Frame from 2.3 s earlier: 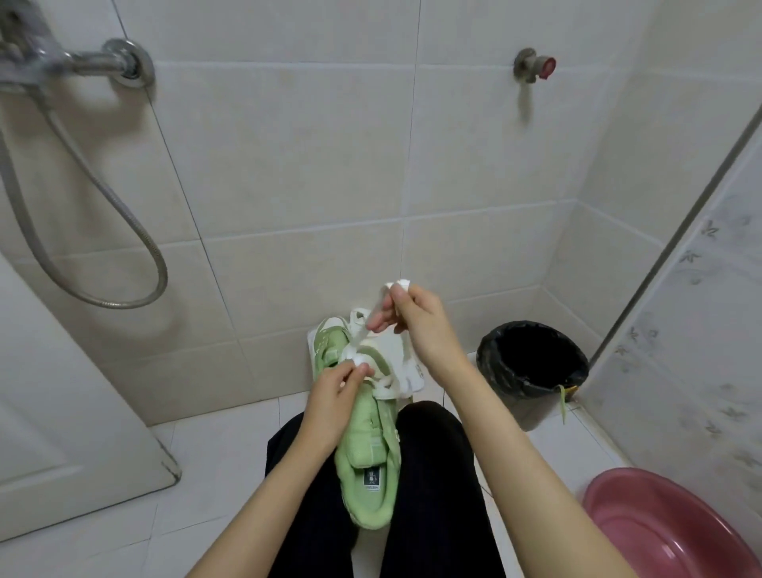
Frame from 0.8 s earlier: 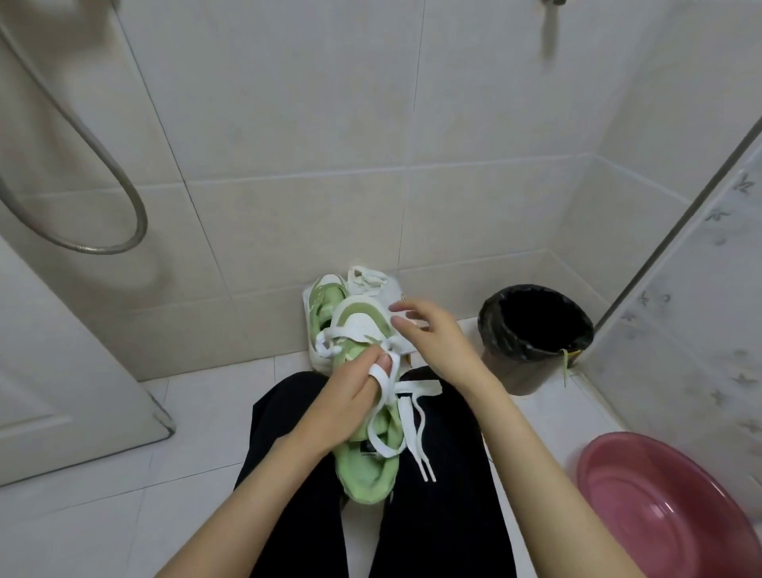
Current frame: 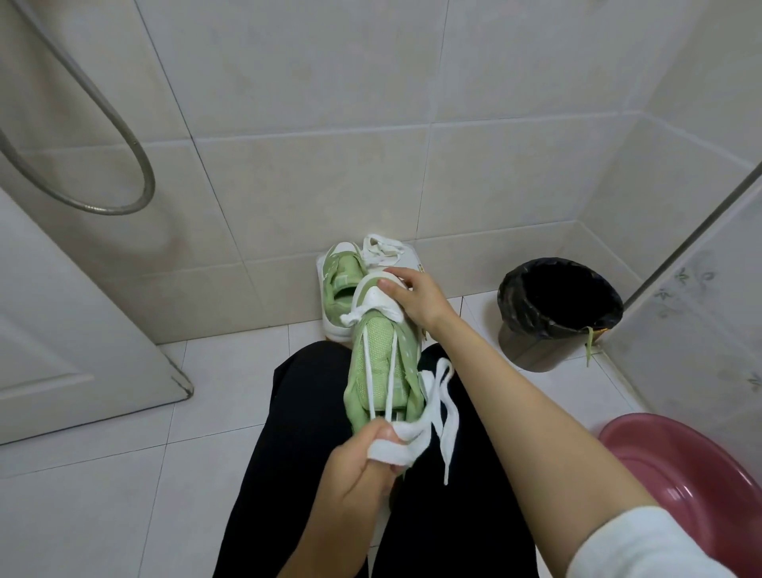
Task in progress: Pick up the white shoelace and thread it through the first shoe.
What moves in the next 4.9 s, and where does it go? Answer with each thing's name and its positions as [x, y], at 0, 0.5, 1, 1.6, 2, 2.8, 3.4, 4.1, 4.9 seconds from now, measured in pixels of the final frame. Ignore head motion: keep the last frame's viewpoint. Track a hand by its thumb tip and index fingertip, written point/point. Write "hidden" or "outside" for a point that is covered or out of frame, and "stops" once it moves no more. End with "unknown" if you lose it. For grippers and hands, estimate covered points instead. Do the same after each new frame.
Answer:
white shoelace: [405, 435] [401, 410] [408, 407] [412, 399] [409, 396] [409, 410] [396, 394] stops
left hand: [404, 435]/[407, 470] [375, 363]/[368, 391] [384, 375]/[355, 344] [357, 352]/[350, 350] [359, 354]/[368, 353] [392, 391]/[390, 349] [365, 314]/[363, 316] [365, 307]/[370, 313] [372, 319]/[362, 315]
right hand: [376, 280]/[381, 268] [386, 293]/[394, 271] [394, 300]/[400, 274] [393, 300]/[401, 277] [381, 300]/[394, 268] [408, 295]/[406, 273] [383, 317]/[382, 306] [386, 319]/[383, 315] [397, 312]/[394, 314]

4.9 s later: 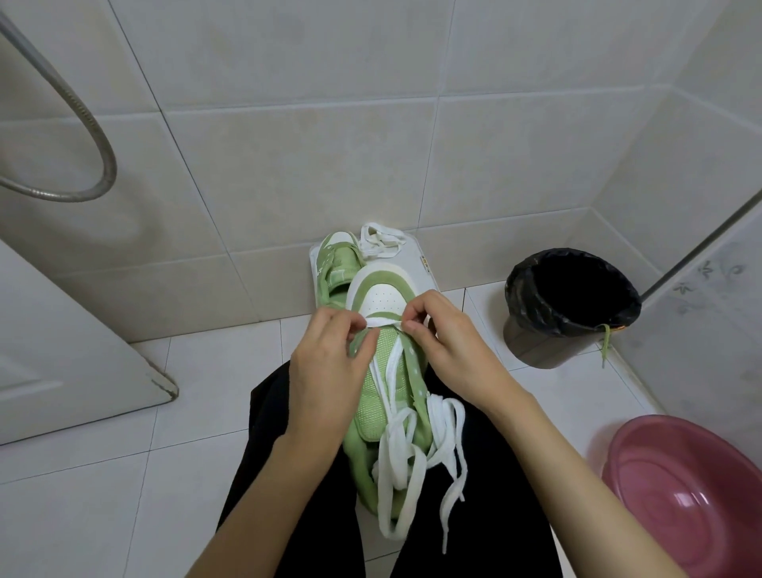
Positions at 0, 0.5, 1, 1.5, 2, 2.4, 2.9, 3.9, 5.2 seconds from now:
green and white sneaker: [386, 393] [385, 387] [385, 388] [383, 390] [372, 396] [370, 398] [373, 404] [368, 396] [372, 391]
white shoelace: [401, 423] [402, 427] [402, 431] [399, 431] [399, 448] [400, 451] [402, 453] [391, 434] [395, 435]
left hand: [376, 329]/[364, 325] [365, 311]/[367, 319] [362, 317]/[367, 329] [360, 302]/[349, 324] [353, 325]/[357, 322] [356, 319]/[359, 323] [382, 375]/[369, 323] [351, 342]/[346, 344] [336, 328]/[332, 342]
right hand: [405, 320]/[401, 323] [399, 318]/[394, 321] [396, 320]/[389, 322] [395, 326]/[389, 323] [367, 332]/[370, 335] [365, 348]/[373, 351] [372, 355]/[379, 355] [379, 335]/[379, 355] [377, 360]/[385, 366]

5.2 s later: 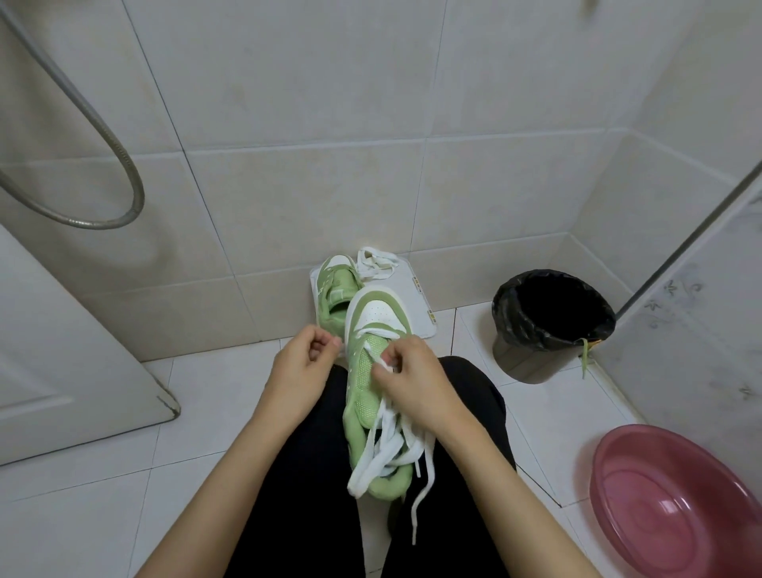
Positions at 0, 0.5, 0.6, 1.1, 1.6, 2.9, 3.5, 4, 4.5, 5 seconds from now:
green and white sneaker: [370, 387] [393, 403] [400, 402] [400, 397] [395, 396] [392, 416] stops
white shoelace: [391, 429] [409, 428] [411, 430] [414, 424] [410, 422] [394, 408] [402, 419] [389, 368] [484, 325] [463, 336]
left hand: [338, 336]/[335, 348] [397, 359]/[375, 361] [397, 358]/[379, 364] [397, 375]/[377, 354] [385, 359]/[383, 359] [310, 280]/[297, 284] [169, 40]/[142, 39] [339, 390]/[339, 381] [468, 344]/[481, 356] [417, 349]/[425, 340]
right hand: [374, 364]/[382, 369] [455, 341]/[458, 341] [446, 350]/[452, 352] [425, 349]/[433, 369] [430, 347]/[433, 367] [459, 311]/[460, 330] [688, 95]/[635, 106] [461, 383]/[468, 402] [526, 338]/[524, 350] [638, 356]/[621, 364]

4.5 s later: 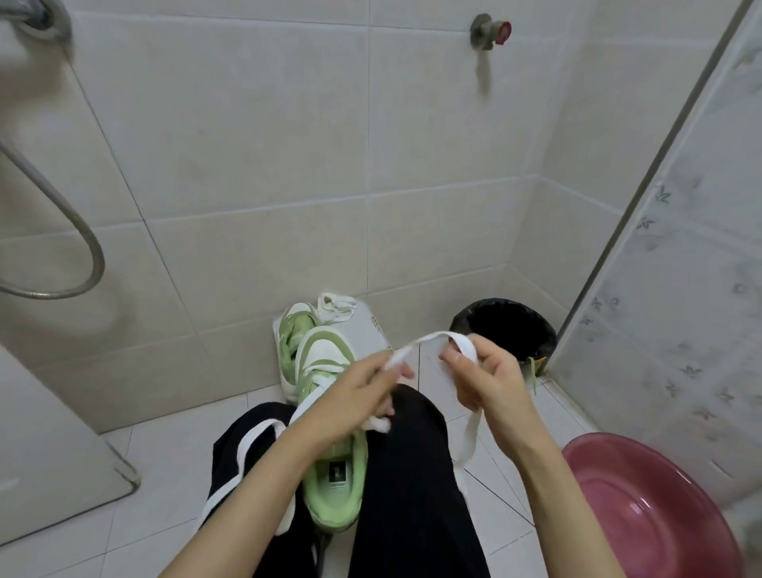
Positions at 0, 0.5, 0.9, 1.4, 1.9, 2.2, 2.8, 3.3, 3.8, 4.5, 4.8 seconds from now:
green and white sneaker: [333, 448] [333, 448] [325, 423] [330, 433] [330, 433] [330, 433] [330, 433] [330, 433] [325, 428] [331, 432] [332, 430]
white shoelace: [411, 347] [403, 361] [409, 365] [498, 324] [514, 304] [457, 309] [408, 351] [361, 349] [329, 376] stops
left hand: [402, 366]/[415, 375] [363, 377]/[370, 368] [363, 374]/[357, 380] [468, 310]/[481, 325] [500, 292]/[515, 307] [424, 277]/[438, 284] [403, 376]/[400, 374] [352, 361]/[356, 363] [317, 391]/[317, 388] [331, 387]/[328, 378] [336, 384]/[333, 375]
right hand: [441, 352]/[443, 364] [550, 361]/[537, 370] [577, 344]/[558, 343] [537, 360]/[517, 359] [522, 327]/[517, 343] [510, 367]/[500, 376] [417, 320]/[395, 324] [378, 334]/[378, 334] [357, 361]/[360, 363] [351, 376]/[357, 370] [343, 377]/[349, 373]

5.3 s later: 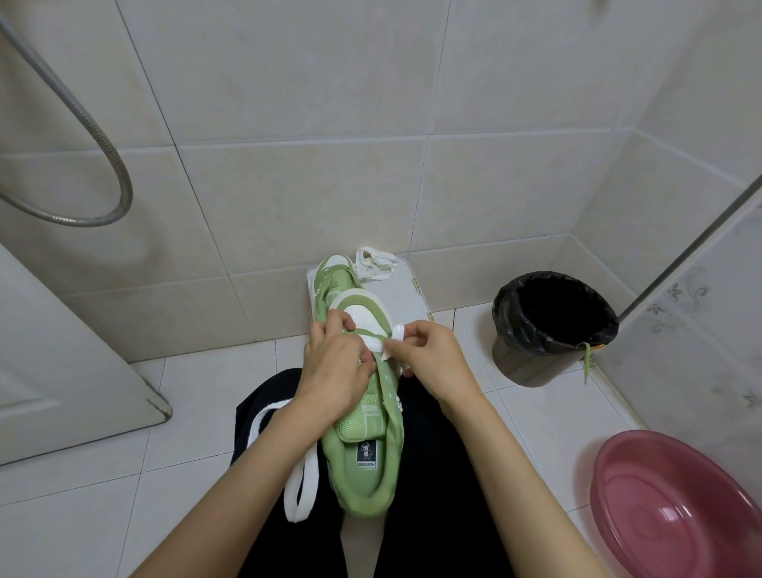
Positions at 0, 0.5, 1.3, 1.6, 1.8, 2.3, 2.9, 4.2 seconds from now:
white shoelace: [374, 344] [382, 345] [375, 352] [379, 351] [382, 349] [373, 363] [355, 380] [382, 360]
left hand: [369, 353]/[368, 361] [375, 351]/[374, 360] [357, 377]/[349, 380] [381, 369]/[354, 368] [380, 364]/[366, 371] [348, 412]/[329, 438] [290, 397]/[278, 397] [383, 373]/[370, 361]
right hand: [384, 343]/[393, 344] [398, 339]/[409, 342] [409, 338]/[411, 329] [409, 341]/[412, 336] [413, 331]/[417, 334] [475, 324]/[478, 305] [451, 358]/[440, 323] [435, 365]/[426, 338]

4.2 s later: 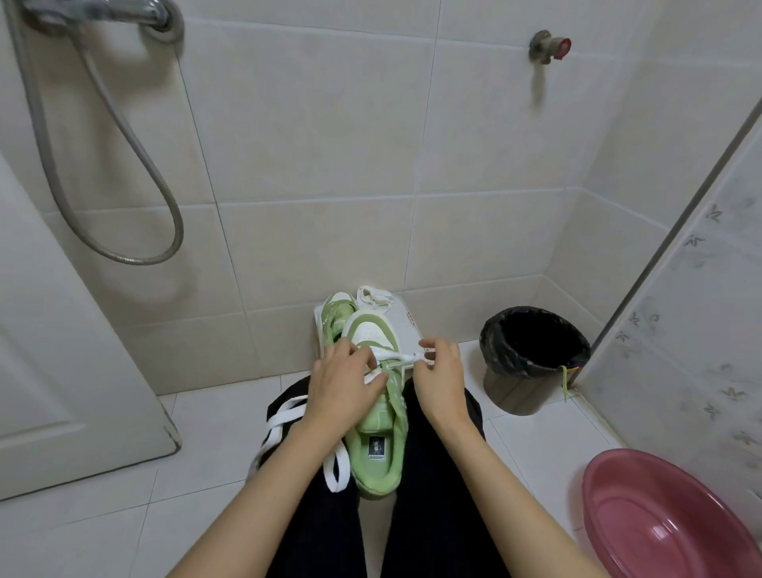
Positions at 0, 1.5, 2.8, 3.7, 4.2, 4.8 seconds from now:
white shoelace: [383, 359] [360, 384] [356, 386] [348, 407] [361, 411] [361, 367]
left hand: [385, 366]/[374, 359] [330, 415]/[322, 438] [338, 396]/[348, 406] [337, 472]/[336, 475] [359, 422]/[339, 410] [268, 353]/[272, 371]
right hand: [426, 363]/[418, 343] [406, 354]/[402, 352] [414, 366]/[387, 348] [368, 387]/[357, 419] [381, 406]/[367, 422] [385, 371]/[372, 384]

